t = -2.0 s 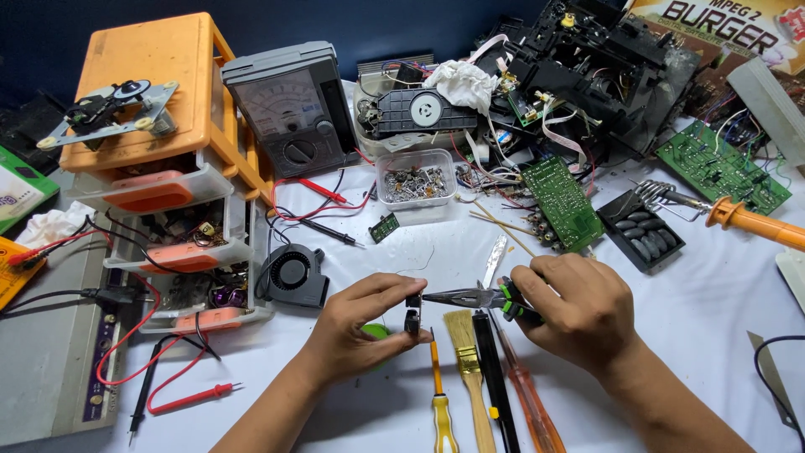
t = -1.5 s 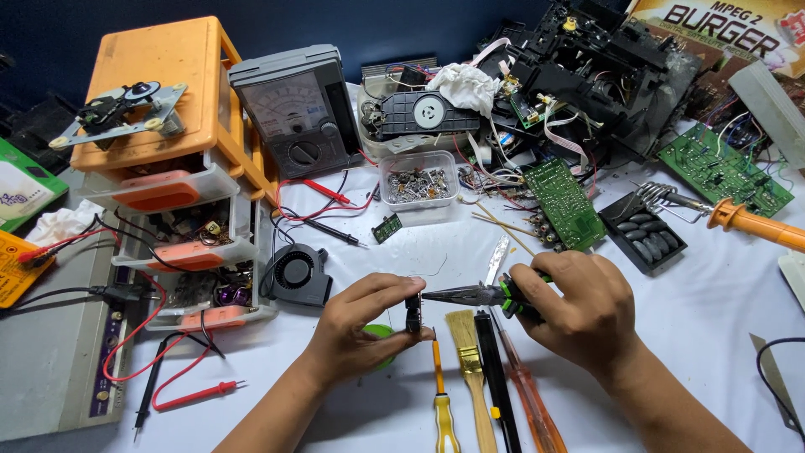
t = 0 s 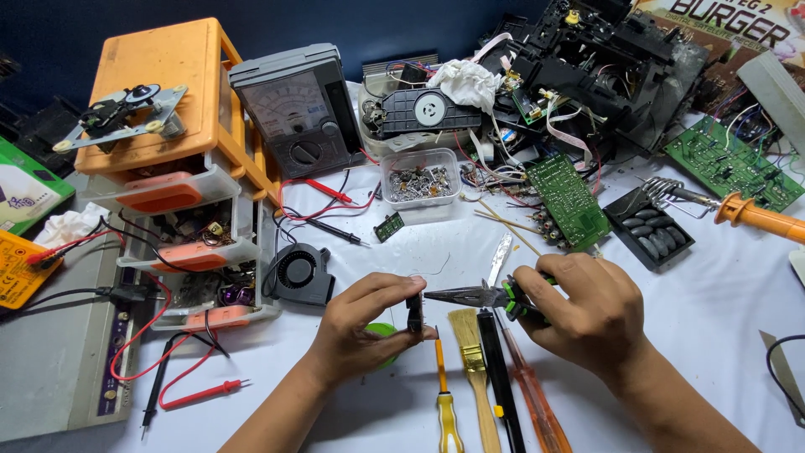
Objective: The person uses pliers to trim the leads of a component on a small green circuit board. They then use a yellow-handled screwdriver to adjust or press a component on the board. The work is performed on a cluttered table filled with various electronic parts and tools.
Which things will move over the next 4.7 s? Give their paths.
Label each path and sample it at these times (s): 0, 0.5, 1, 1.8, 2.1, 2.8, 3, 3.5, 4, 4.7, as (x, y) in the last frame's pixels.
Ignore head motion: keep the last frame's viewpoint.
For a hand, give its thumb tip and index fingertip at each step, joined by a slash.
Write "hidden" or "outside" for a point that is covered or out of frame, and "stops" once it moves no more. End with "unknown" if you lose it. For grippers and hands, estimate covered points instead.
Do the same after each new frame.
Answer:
right hand: (532, 282)/(522, 277) (507, 288)/(515, 284) (514, 283)/(509, 265) (543, 283)/(523, 280) (533, 286)/(509, 257) (520, 283)/(510, 263) (522, 283)/(511, 261) (528, 287)/(524, 282) (526, 282)/(517, 275) (516, 277)/(511, 269)

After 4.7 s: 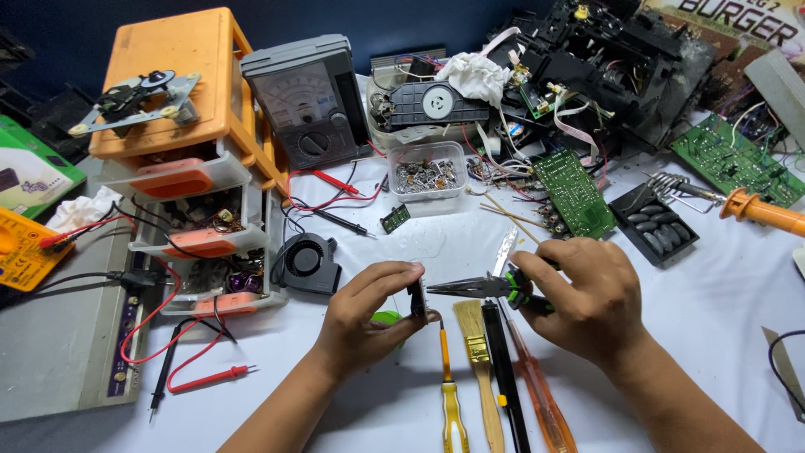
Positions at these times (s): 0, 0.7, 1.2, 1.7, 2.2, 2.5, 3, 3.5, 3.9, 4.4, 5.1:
green and black needle-nose pliers: (506, 287) (501, 295) (500, 300) (503, 306) (503, 293) (502, 295) (500, 300) (503, 301) (507, 293) (506, 298) (501, 303)
right hand: (521, 268)/(517, 259) (529, 274)/(514, 265) (521, 286)/(520, 278) (542, 278)/(522, 280) (524, 275)/(516, 263) (532, 276)/(516, 268) (535, 283)/(522, 279) (544, 286)/(522, 278) (539, 277)/(518, 261) (532, 276)/(515, 265) (537, 280)/(521, 280)

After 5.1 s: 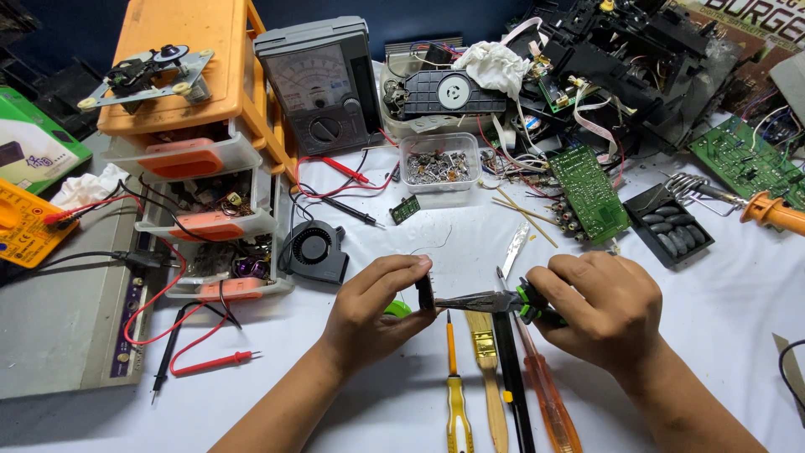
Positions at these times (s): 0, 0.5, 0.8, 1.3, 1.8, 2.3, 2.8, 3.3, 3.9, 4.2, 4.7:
small green circuit board with two black jacks: (425, 292) (427, 292) (425, 292) (426, 293) (429, 293) (430, 294) (427, 292) (427, 287) (426, 288) (429, 294) (441, 308)
left hand: (438, 305)/(426, 268) (437, 306)/(427, 268) (437, 305)/(427, 268) (438, 302)/(429, 269) (442, 308)/(429, 267) (442, 310)/(434, 268) (442, 311)/(425, 269) (442, 306)/(425, 261) (443, 308)/(427, 262) (444, 313)/(431, 266) (449, 328)/(449, 283)

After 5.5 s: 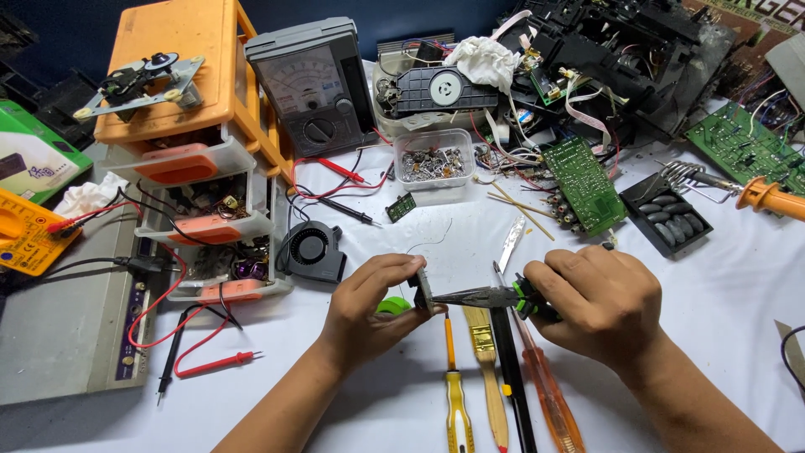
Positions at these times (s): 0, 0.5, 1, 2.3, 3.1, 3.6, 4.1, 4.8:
small green circuit board with two black jacks: (423, 291) (421, 290) (428, 298) (392, 255) (420, 271) (432, 285) (435, 294) (429, 294)
green and black needle-nose pliers: (511, 297) (510, 292) (511, 299) (581, 308) stops
left hand: (441, 311)/(418, 269) (439, 311)/(418, 270) (439, 310)/(433, 274) (407, 283)/(390, 226) (428, 293)/(405, 241) (432, 302)/(421, 255) (436, 312)/(427, 268) (440, 326)/(421, 260)
right hand: (548, 279)/(534, 272) (549, 271)/(528, 265) (548, 270)/(534, 273) (573, 329)/(604, 304) (455, 263)/(436, 247) (451, 277)/(437, 259) (454, 282)/(445, 271) (461, 275)/(445, 268)

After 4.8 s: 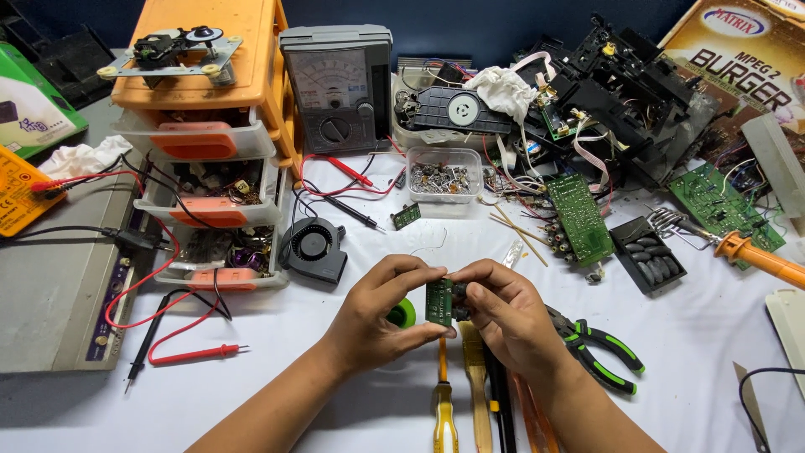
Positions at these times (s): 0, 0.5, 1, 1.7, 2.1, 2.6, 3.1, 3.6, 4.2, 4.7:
small green circuit board with two black jacks: (441, 303) (439, 305) (439, 287) (439, 270) stops
left hand: (451, 336)/(441, 269) (447, 340)/(442, 275) (442, 320)/(430, 253) (421, 291)/(430, 247) (421, 294)/(428, 245) (419, 292)/(423, 248) (434, 302)/(423, 236) (433, 301)/(426, 251) (435, 298)/(431, 254) (432, 297)/(433, 256)
right hand: (473, 288)/(455, 280) (470, 297)/(457, 286) (473, 291)/(458, 276) (460, 298)/(462, 259) (457, 302)/(462, 261) (457, 296)/(457, 256) (450, 300)/(454, 257) (448, 299)/(448, 250) (448, 294)/(451, 269) (447, 297)/(455, 269)

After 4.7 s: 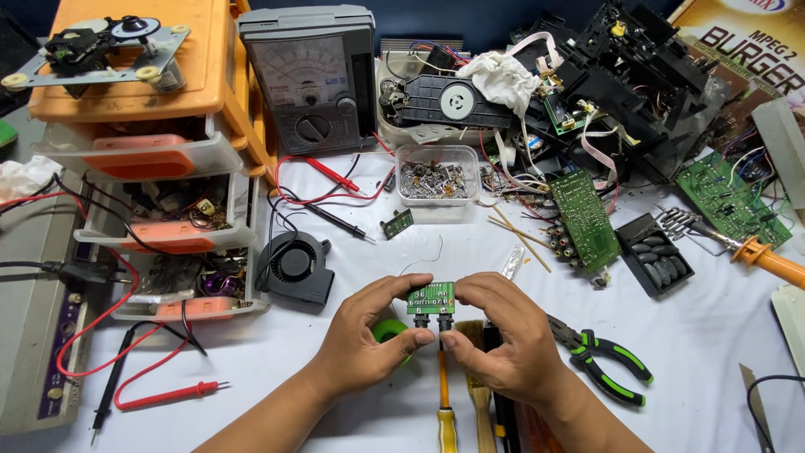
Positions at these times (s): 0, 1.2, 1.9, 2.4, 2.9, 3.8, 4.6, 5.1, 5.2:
small green circuit board with two black jacks: (431, 301) (416, 289) (398, 283) (381, 277) (377, 264) (389, 273) (399, 282) stops
yellow-handled screwdriver: (445, 409) (445, 409) (443, 418) (499, 359) (521, 274) (482, 320) stops
left hand: (431, 332)/(430, 280) (404, 304)/(415, 256) (376, 288)/(404, 265) (351, 274)/(390, 263) (349, 266)/(374, 239) (377, 278)/(392, 241) (395, 292)/(401, 248) (393, 293)/(401, 249) (391, 294)/(405, 259)
right hand: (448, 330)/(456, 295) (473, 301)/(467, 283) (436, 435)/(445, 413) (501, 392)/(494, 325) (519, 296)/(507, 259) (492, 340)/(469, 311) (488, 341)/(462, 314) (491, 341)/(468, 317) (484, 341)/(465, 315)

